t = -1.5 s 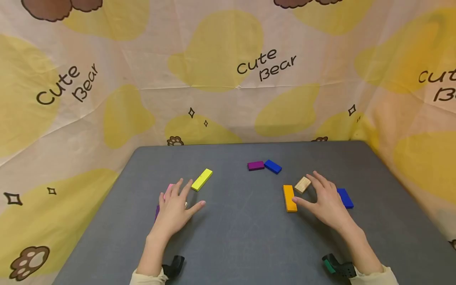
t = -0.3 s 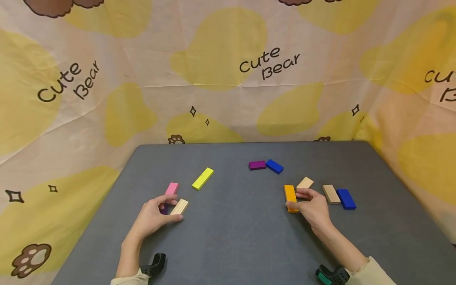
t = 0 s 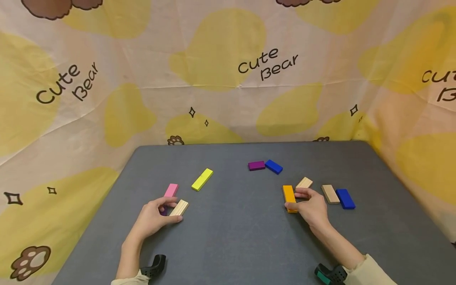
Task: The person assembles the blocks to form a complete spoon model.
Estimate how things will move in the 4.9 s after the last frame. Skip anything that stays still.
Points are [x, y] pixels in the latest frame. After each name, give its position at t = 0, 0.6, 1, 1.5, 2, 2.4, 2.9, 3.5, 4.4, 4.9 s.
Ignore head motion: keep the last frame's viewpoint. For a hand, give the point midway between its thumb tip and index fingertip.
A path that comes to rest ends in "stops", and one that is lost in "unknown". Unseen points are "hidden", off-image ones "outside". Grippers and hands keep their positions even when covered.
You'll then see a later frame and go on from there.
orange block: [289, 198] [289, 199] [288, 199] [260, 200] [252, 202] stops
striped light wooden block: [179, 210] [179, 210] [179, 210] [179, 210] [179, 210] [179, 210] [179, 210] [179, 210] [186, 202] [212, 183]
left hand: [176, 209] [176, 210] [176, 211] [176, 211] [177, 211] [176, 211] [176, 210] [176, 212] [183, 204] [209, 185]
right hand: [287, 198] [286, 199] [285, 199] [257, 200] [248, 203] [248, 203] [249, 203] [249, 207] stops

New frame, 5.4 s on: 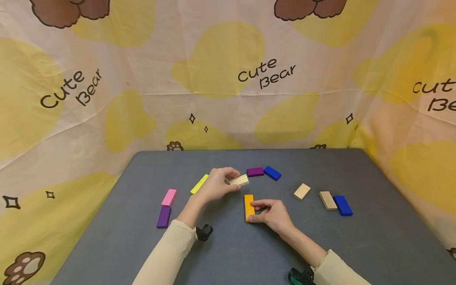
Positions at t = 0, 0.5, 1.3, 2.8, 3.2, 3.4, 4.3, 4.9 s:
striped light wooden block: [239, 181] [247, 190] stops
left hand: [237, 183] [243, 189] [244, 189] [244, 203] stops
right hand: [246, 212] [245, 212] [245, 212] [264, 183] [273, 169] [271, 170] [269, 172] [269, 173]

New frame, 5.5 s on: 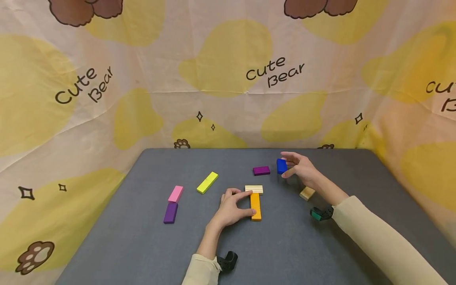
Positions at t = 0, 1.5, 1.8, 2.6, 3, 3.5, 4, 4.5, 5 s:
blue block: [282, 166] [260, 231] [258, 230] stops
right hand: [279, 166] [256, 232] [255, 232] [252, 233] [251, 232] [267, 180] [260, 167] stops

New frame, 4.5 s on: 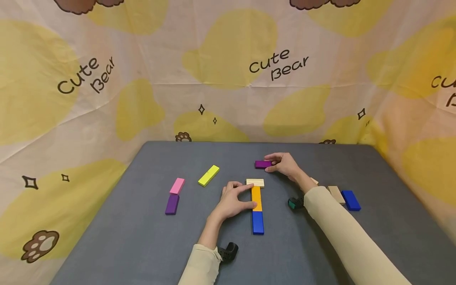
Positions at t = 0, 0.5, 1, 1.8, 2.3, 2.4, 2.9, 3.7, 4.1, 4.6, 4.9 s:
magenta-purple block: [263, 165] [264, 164] [273, 185] [277, 245] [274, 249] [274, 249] [273, 251] [268, 252] [266, 251] [262, 248] [261, 247]
right hand: [261, 164] [262, 164] [273, 185] [276, 245] [274, 245] [272, 245] [267, 253] [263, 256] stops

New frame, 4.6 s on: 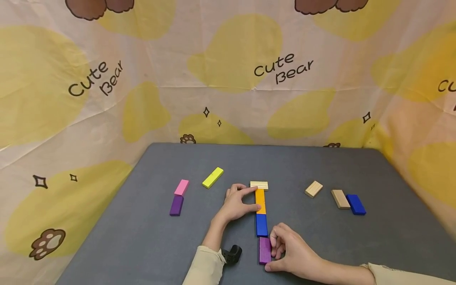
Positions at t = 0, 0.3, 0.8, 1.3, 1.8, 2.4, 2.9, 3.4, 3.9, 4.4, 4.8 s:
left hand: [254, 197] [254, 197] [254, 197] [254, 198] [254, 198] [254, 198] [255, 197] [255, 197] [256, 197] [256, 196] [241, 187]
right hand: [266, 259] [265, 257] [263, 256] [262, 255] [262, 253] [261, 227] [258, 230] stops

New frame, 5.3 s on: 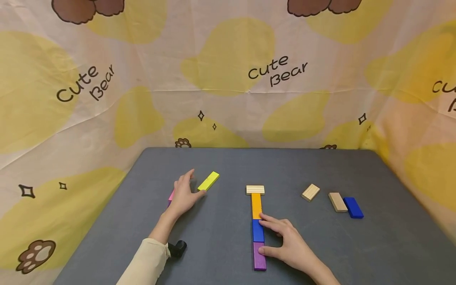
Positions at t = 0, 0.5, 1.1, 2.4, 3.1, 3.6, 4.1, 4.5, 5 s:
yellow block: [209, 182] [208, 182] [209, 182] [208, 183] [215, 179] [247, 168] [255, 175] [254, 181] [255, 182]
left hand: [196, 181] [200, 185] [199, 186] [196, 185] [203, 180] [234, 168] [244, 173] [243, 179] [243, 180]

